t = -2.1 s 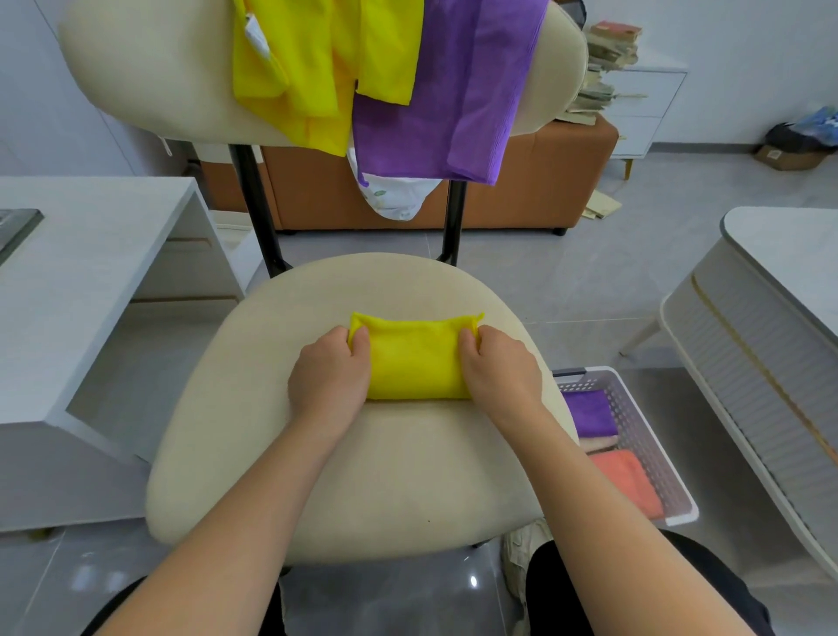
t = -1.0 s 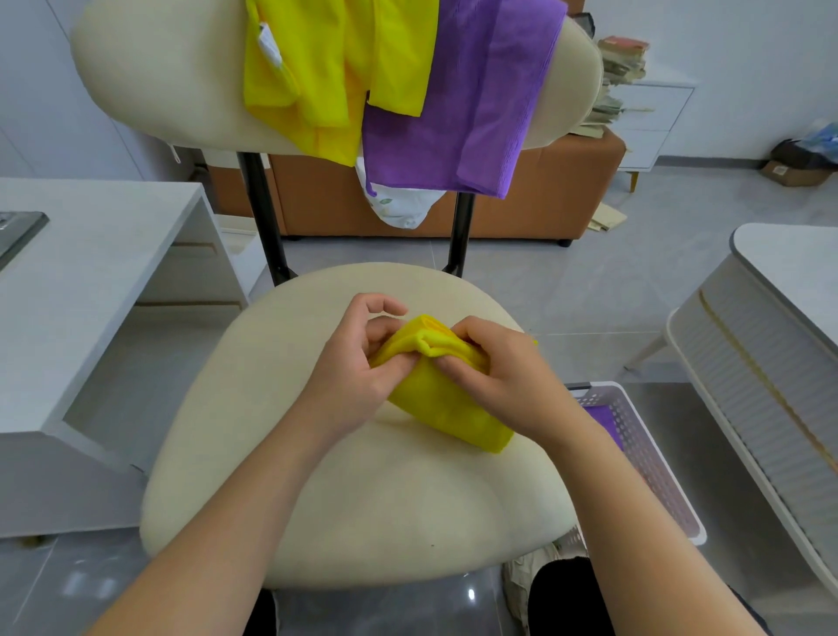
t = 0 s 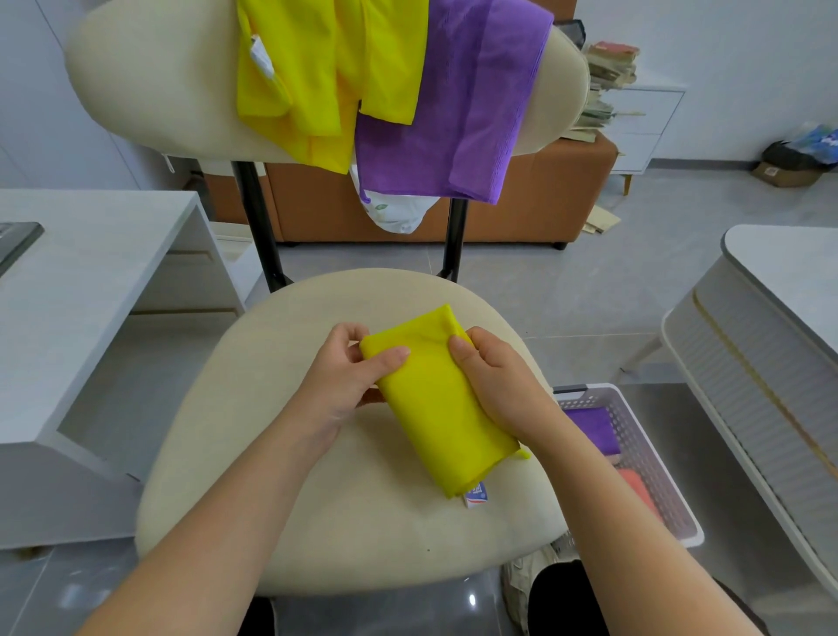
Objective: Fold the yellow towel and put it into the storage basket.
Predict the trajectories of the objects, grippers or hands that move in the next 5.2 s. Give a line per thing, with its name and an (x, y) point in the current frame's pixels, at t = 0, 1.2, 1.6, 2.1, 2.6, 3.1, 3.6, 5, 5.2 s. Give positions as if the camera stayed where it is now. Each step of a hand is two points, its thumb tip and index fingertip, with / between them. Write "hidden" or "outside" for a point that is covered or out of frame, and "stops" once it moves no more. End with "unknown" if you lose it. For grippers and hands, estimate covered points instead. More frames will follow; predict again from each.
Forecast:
small folded yellow towel: (440, 400) (523, 360) (699, 439) (642, 493) (636, 496) stops
yellow towel with white tag: (377, 68) (377, 68) (377, 68) (377, 68) (377, 68) (377, 68) (365, 44) (366, 343) (367, 349)
crumpled yellow towel: (292, 84) (292, 84) (292, 84) (292, 84) (292, 84) (292, 84) (283, 15) (283, 266) (280, 268)
left hand: (408, 344)/(379, 339) (440, 379)/(452, 379) (531, 380)/(543, 366) (545, 384)/(547, 373) (548, 385)/(549, 373) (443, 259)/(445, 249) (307, 77)/(287, 59) (346, 296)/(339, 309) (332, 317)/(325, 292)
right hand: (451, 332)/(453, 361) (548, 335)/(532, 336) (696, 445)/(671, 440) (636, 505)/(631, 505) (628, 455)/(623, 452) (505, 255)/(504, 236) (478, 132)/(486, 62) (374, 318)/(359, 303) (381, 321)/(364, 307)

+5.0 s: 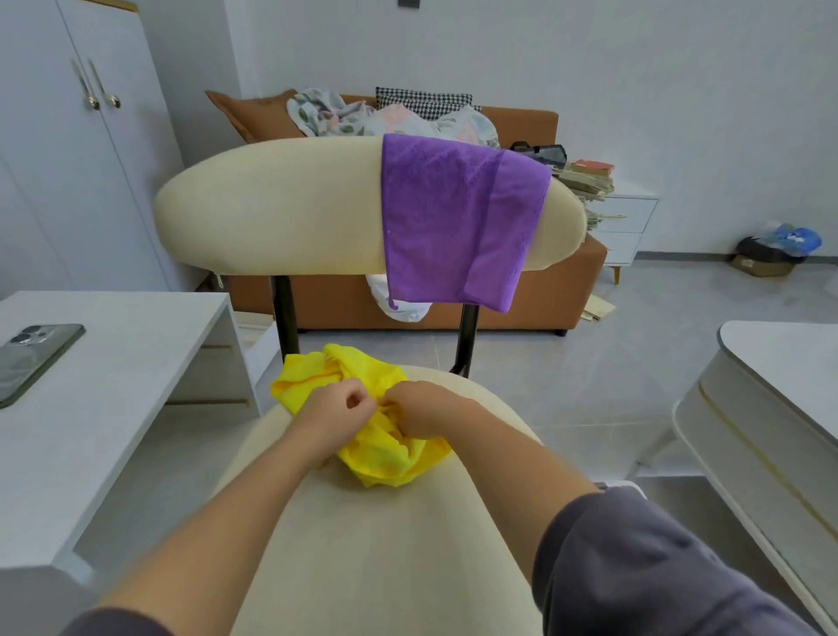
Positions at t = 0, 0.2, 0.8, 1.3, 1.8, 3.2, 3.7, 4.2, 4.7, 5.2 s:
yellow towel with white tag: (386, 446) (387, 451) (424, 518) (431, 522) (444, 557) (470, 558) (459, 568) (457, 541) (448, 556) (440, 534)
crumpled yellow towel: (312, 371) (308, 372) (321, 382) (314, 389) (339, 410) stops
left hand: (371, 400)/(365, 414) (355, 419)/(348, 392) (354, 431)/(347, 416) (351, 444)/(336, 438) (320, 455)/(331, 460) (441, 545)/(424, 516) (399, 520)/(425, 524) (301, 455)/(330, 452) (322, 494)/(288, 496) (308, 424)/(312, 443)
right hand: (395, 419)/(379, 402) (403, 423)/(384, 408) (474, 485)/(451, 452) (495, 468)/(479, 440) (505, 462)/(482, 454) (565, 433)/(556, 435) (504, 475)/(473, 439) (560, 423)/(549, 438) (566, 469)/(580, 494) (564, 461)/(573, 415)

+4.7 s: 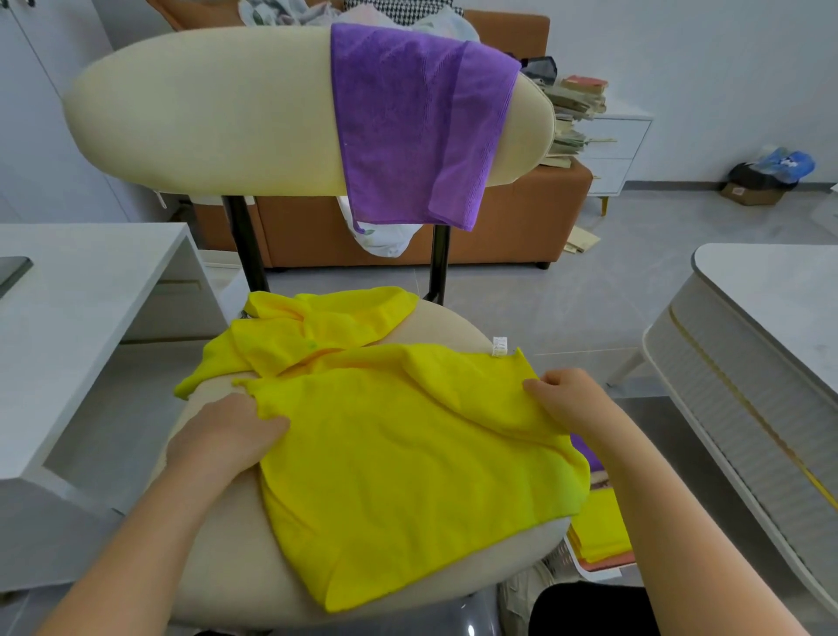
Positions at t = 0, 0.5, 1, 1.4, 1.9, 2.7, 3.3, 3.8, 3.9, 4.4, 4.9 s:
yellow towel with white tag: (412, 462) (404, 442) (407, 416) (408, 405) (427, 412) (455, 398) (447, 395) (432, 400) (424, 391) (442, 392) (408, 446)
left hand: (288, 410)/(257, 414) (266, 343)/(270, 361) (248, 332)/(252, 315) (254, 330)/(258, 322) (364, 374)/(395, 350) (390, 379)/(361, 389) (386, 365)/(363, 379) (371, 387)/(343, 386) (373, 408)/(341, 388) (349, 405)/(358, 390) (391, 380)/(372, 412)
right hand: (525, 381)/(536, 402) (521, 372)/(534, 331) (559, 360)/(548, 319) (565, 347)/(553, 331) (480, 359)/(469, 353) (393, 455)/(335, 437) (354, 463)/(396, 453) (450, 410)/(428, 413) (469, 388)/(458, 392) (505, 394)/(495, 388) (496, 417)/(465, 425)

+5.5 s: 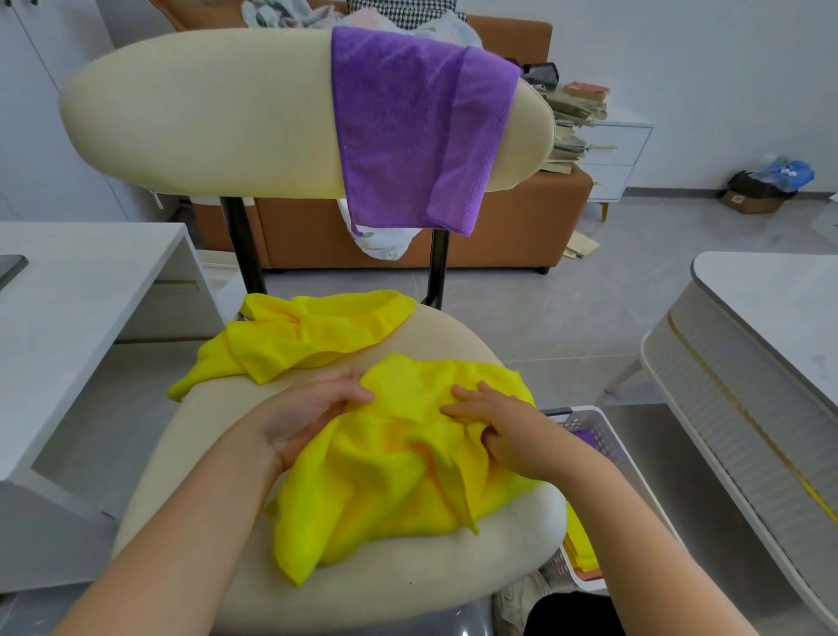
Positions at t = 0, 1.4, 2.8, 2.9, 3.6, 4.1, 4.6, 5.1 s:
yellow towel with white tag: (399, 456) (397, 435) (421, 476) (420, 474) (425, 479) (424, 470) stops
left hand: (383, 404)/(391, 386) (351, 379)/(353, 383) (377, 460)/(379, 461) (341, 402)/(348, 403) (340, 399)/(323, 419) (337, 394)/(325, 382) (340, 405)/(339, 395) (344, 406)/(337, 401)
right hand: (486, 427)/(437, 402) (501, 412)/(465, 369) (510, 422)/(513, 422) (518, 418)/(512, 423) (532, 420)/(536, 421) (554, 407)/(550, 410) (525, 398)/(522, 397) (519, 399)/(523, 404)

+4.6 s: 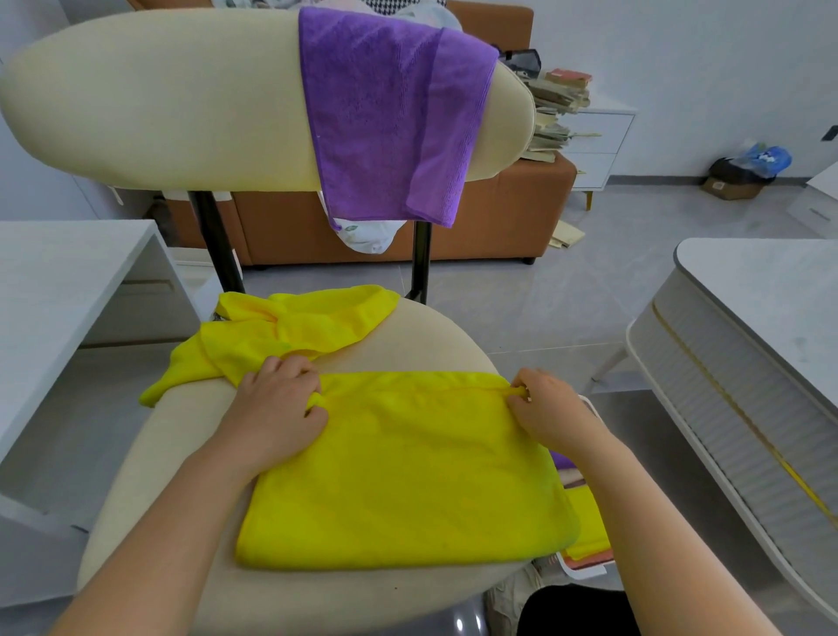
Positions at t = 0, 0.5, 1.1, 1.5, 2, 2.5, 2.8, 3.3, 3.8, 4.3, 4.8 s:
yellow towel with white tag: (409, 469) (409, 471) (412, 470) (411, 465) (414, 463) (414, 465) (412, 464) (411, 463) (409, 449) (406, 452) (412, 386)
left hand: (320, 406)/(320, 395) (323, 407)/(316, 402) (314, 413)/(303, 413) (314, 408)/(313, 406) (326, 380)/(320, 368) (323, 406)/(307, 402) (329, 421)/(317, 419) (323, 375)/(323, 366) (282, 362)/(287, 363) (267, 356)/(275, 324) (237, 299)/(254, 294)
right hand: (511, 392)/(508, 391) (505, 393)/(509, 399) (528, 384)/(532, 387) (519, 372)/(520, 372) (518, 370)/(519, 372) (511, 372)/(513, 373) (510, 371)/(512, 374) (508, 374)/(508, 375) (532, 358)/(543, 355) (533, 379)/(525, 348) (578, 320)/(577, 317)

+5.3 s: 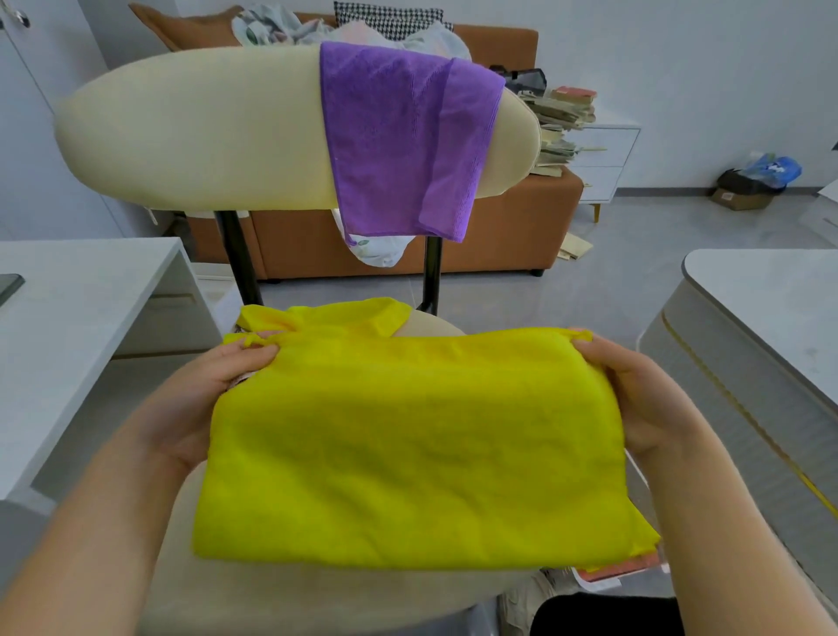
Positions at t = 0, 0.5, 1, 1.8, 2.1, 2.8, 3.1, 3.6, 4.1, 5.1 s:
yellow towel with white tag: (414, 449) (416, 462) (411, 451) (411, 469) (405, 479) (386, 480) (391, 477) (412, 477) (417, 478) (431, 431)
left hand: (288, 373)/(320, 348) (298, 380)/(293, 353) (394, 463)/(397, 395) (379, 454)/(348, 451) (333, 456)/(309, 450) (303, 461)/(294, 453) (309, 464)/(296, 474) (326, 436)/(327, 417) (389, 491)/(371, 412) (402, 466)/(390, 473)
right hand: (564, 345)/(541, 344) (513, 365)/(506, 352) (488, 393)/(481, 379) (474, 412)/(480, 353) (458, 435)/(446, 414) (419, 434)/(411, 405) (423, 431)/(412, 393) (457, 422)/(439, 393) (444, 455)/(434, 394) (464, 573)/(423, 454)

